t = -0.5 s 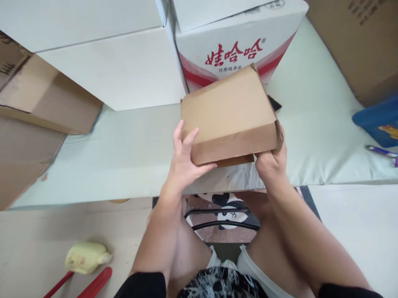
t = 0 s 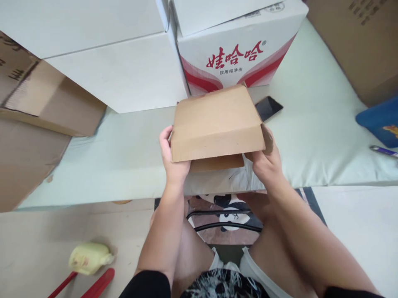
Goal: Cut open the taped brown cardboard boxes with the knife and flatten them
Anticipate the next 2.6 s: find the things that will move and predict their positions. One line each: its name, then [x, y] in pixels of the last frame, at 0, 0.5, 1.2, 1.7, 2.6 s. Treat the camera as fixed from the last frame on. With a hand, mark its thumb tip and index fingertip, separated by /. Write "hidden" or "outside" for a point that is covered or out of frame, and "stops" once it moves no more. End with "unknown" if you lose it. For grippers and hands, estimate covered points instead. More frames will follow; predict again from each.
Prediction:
small brown cardboard box: [219, 127] [244, 118] [238, 101] outside [389, 5]
left hand: [195, 144]/[172, 127] [196, 158]/[210, 144] [213, 157]/[202, 136] [377, 76]/[363, 79] [241, 146]/[238, 152]
right hand: [248, 140]/[251, 124] [289, 128]/[268, 126] [250, 171]/[246, 148] [338, 124]/[330, 123] [292, 141]/[292, 142]

